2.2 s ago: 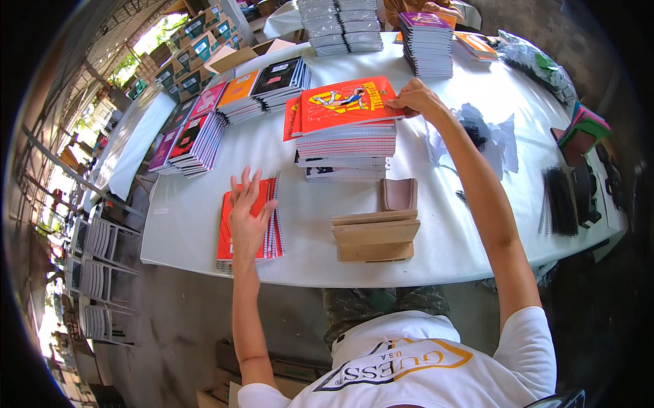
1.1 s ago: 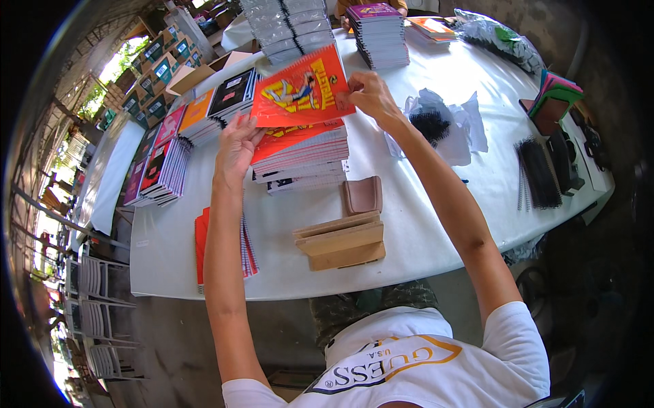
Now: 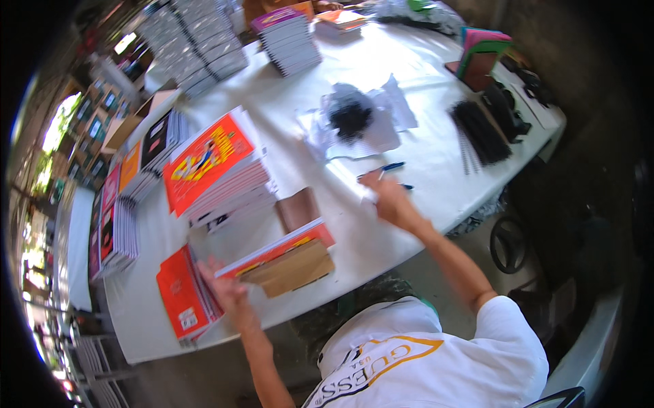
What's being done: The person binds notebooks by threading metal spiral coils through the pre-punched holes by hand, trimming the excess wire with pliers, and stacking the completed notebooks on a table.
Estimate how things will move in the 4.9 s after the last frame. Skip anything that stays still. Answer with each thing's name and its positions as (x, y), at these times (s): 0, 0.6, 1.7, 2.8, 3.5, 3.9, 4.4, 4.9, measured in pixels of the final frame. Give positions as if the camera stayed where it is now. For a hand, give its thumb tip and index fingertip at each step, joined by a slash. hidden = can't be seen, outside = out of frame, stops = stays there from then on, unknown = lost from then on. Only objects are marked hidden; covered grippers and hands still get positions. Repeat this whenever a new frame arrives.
black spiral coil: hidden (465, 151) (370, 192) (356, 204) (351, 216) (348, 215) (325, 219) (315, 232)
brown leather pad: (297, 209) (297, 209) (297, 209) (297, 209) (319, 222) (327, 202) (306, 216) (292, 228)
left hand: (244, 290)/(198, 264) (208, 300)/(169, 285) (315, 231)/(310, 195) (337, 241)/(320, 208) (325, 237)/(276, 190) (319, 242)/(270, 193) (301, 249)/(250, 202) (294, 253)/(245, 206)
right hand: (376, 199)/(367, 184) (454, 121)/(456, 122) (336, 216)/(327, 207) (332, 195)/(326, 196) (337, 211)/(317, 212) (329, 215)/(311, 215) (313, 212)/(294, 219) (298, 225)/(288, 223)

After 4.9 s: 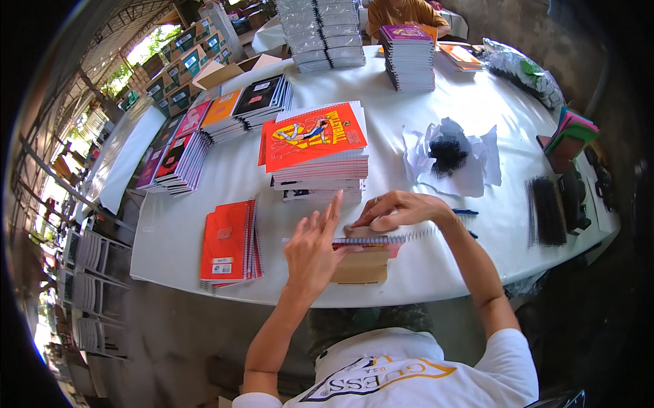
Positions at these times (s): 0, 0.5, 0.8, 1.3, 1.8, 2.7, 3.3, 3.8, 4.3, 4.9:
orange volleyball notebook: (344, 246) (343, 244) (345, 244) (345, 243) (349, 244) (342, 241) (345, 232) (313, 231) (220, 216) (226, 250)
black spiral coil: (386, 240) (385, 233) (371, 230) (363, 233) (357, 234) (382, 247) (383, 241) (317, 225) (199, 197) (254, 241)
blue-handled pliers: (463, 220) (463, 220) (463, 220) (463, 220) (463, 220) (452, 214) (396, 292) (428, 237) (456, 216) (456, 216)
brown leather pad: (368, 228) (353, 222) (349, 220) (345, 216) (330, 222) (391, 216) stops
left hand: (360, 250)/(341, 191) (342, 247)/(321, 191) (333, 244)/(274, 196) (317, 243)/(284, 209) (309, 241)/(283, 211) (349, 298)/(349, 260) (368, 277)/(366, 244) (285, 259)/(282, 225) (167, 261)/(158, 223) (210, 246)/(204, 230)
right hand: (377, 227)/(364, 222) (358, 222)/(348, 217) (348, 222)/(343, 218) (346, 228)/(335, 223) (327, 217)/(320, 215) (444, 228)/(447, 207) (391, 307)/(386, 282) (425, 240)/(416, 235) (314, 222)/(316, 165) (254, 204)/(247, 179)

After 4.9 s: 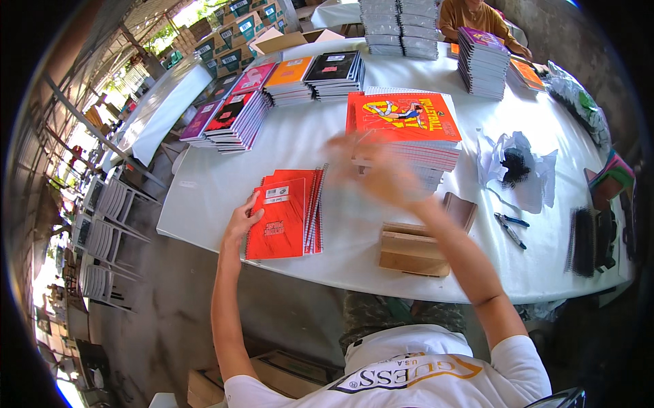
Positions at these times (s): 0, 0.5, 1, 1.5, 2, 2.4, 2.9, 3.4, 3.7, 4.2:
orange volleyball notebook: (407, 116) (419, 113) (456, 213) (421, 227) (430, 229) stops
black spiral coil: hidden hidden hidden hidden hidden (573, 225) (564, 224) (566, 239) (578, 233) (561, 228)
black spiral coil: hidden hidden hidden hidden hidden hidden hidden (567, 252) (568, 233) (568, 233)
left hand: (261, 210)/(255, 192) (312, 156)/(296, 125) (414, 199)/(417, 184) (390, 248)/(355, 194) (337, 240)/(296, 200) (355, 228)/(306, 184) (427, 232)/(408, 181) (447, 242)/(449, 187) (459, 245)/(463, 189) (454, 244)/(464, 191)
right hand: (343, 173)/(340, 145) (454, 104)/(468, 108) (493, 226)/(498, 217) (440, 271)/(457, 230) (566, 226)/(568, 228) (571, 218)/(573, 212) (562, 207)/(563, 205) (592, 215)/(585, 213) (606, 201)/(598, 194) (566, 191)/(558, 185)

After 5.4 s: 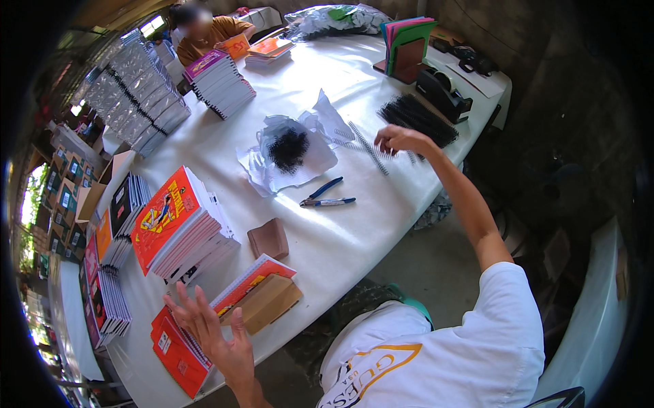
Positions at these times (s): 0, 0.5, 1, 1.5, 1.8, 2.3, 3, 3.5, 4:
orange volleyball notebook: (245, 284) (245, 284) (245, 284) (241, 293) (241, 295) (241, 297) (242, 298) (236, 304) (241, 297)
black spiral coil: (342, 143) (354, 182) (356, 162) (313, 223) (309, 224) (311, 235) (307, 249) (309, 254) (304, 242)
brown leather pad: (268, 239) (268, 239) (268, 239) (268, 239) (268, 239) (268, 239) (268, 239) (260, 242) (268, 257)
left hand: (232, 307)/(196, 286) (259, 286)/(219, 255) (271, 268)/(248, 240) (274, 270)/(260, 247) (275, 271)/(259, 248) (276, 274)/(260, 250) (282, 273)/(266, 244) (296, 279)/(275, 239) (282, 272)/(223, 238)
right hand: (387, 147)/(377, 147) (326, 156)/(335, 151) (335, 133)/(315, 126) (293, 244)/(277, 241) (293, 245)/(277, 246) (295, 249)/(280, 256) (290, 255)/(286, 253) (279, 256)/(256, 242) (281, 245)/(269, 249)

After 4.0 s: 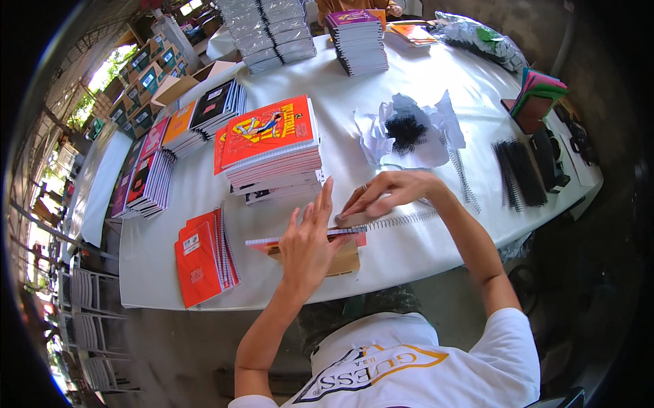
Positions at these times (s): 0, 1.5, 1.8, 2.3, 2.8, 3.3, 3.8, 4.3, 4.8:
orange volleyball notebook: (307, 241) (312, 237) (315, 238) (313, 241) (314, 234) (247, 224) (295, 231) stops
black spiral coil: (393, 221) (353, 218) (345, 222) (324, 230) (317, 225) (248, 197) (333, 228) (335, 225) (338, 223)
blue-handled pliers: (422, 192) (422, 192) (422, 192) (422, 192) (422, 192) (422, 192) (409, 217) hidden hidden
brown leather pad: (357, 217) (317, 213) (311, 216) (292, 226) (285, 222) (354, 205) stops
left hand: (358, 237)/(327, 178) (318, 241)/(282, 190) (308, 244)/(273, 195) (278, 244)/(229, 211) (269, 243)/(237, 217) (195, 240)/(196, 202) (337, 265)/(324, 232) (333, 267)/(330, 234) (335, 265)/(332, 231)
right hand: (377, 213)/(357, 211) (332, 194)/(311, 205) (312, 209)/(300, 212) (297, 211)/(290, 214) (287, 222)/(285, 219) (393, 208)/(392, 184) (407, 230)/(401, 211) (361, 309)/(349, 306) (322, 345)/(314, 348)

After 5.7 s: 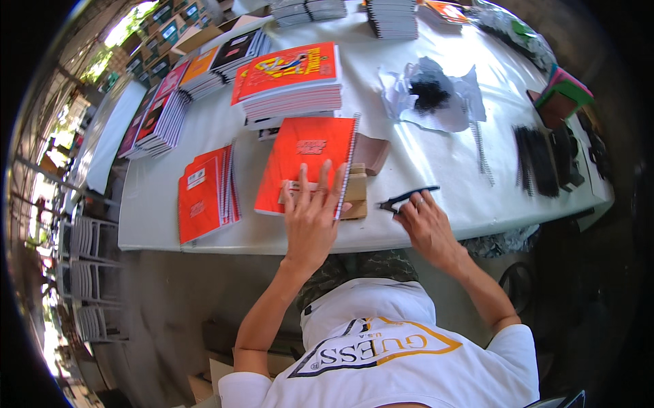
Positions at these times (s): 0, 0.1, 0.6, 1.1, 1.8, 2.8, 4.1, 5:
orange volleyball notebook: (308, 163) (310, 163) (309, 162) (308, 166) (206, 189) stops
orange volleyball notebook: (286, 69) (286, 69) (286, 69) (286, 69) (286, 69) (286, 69) (315, 47) (318, 171)
black spiral coil: (348, 167) (347, 167) (344, 166) (347, 170) (231, 187) (247, 182) hidden hidden
blue-handled pliers: (403, 202) (409, 201) (374, 213) (371, 230) (429, 150) stops
left hand: (348, 204)/(338, 165) (345, 206)/(334, 169) (342, 201)/(334, 164) (332, 207)/(338, 165) (224, 228)/(210, 196) (173, 231)/(197, 237) (236, 112)/(202, 89) (261, 194)/(234, 160)
right hand: (395, 231)/(399, 216) (409, 210)/(412, 191) (368, 228)/(372, 203) (366, 231)/(364, 241) (375, 140)/(373, 121) (228, 146)/(233, 138) (348, 47)/(360, 37) (462, 137)/(457, 127)

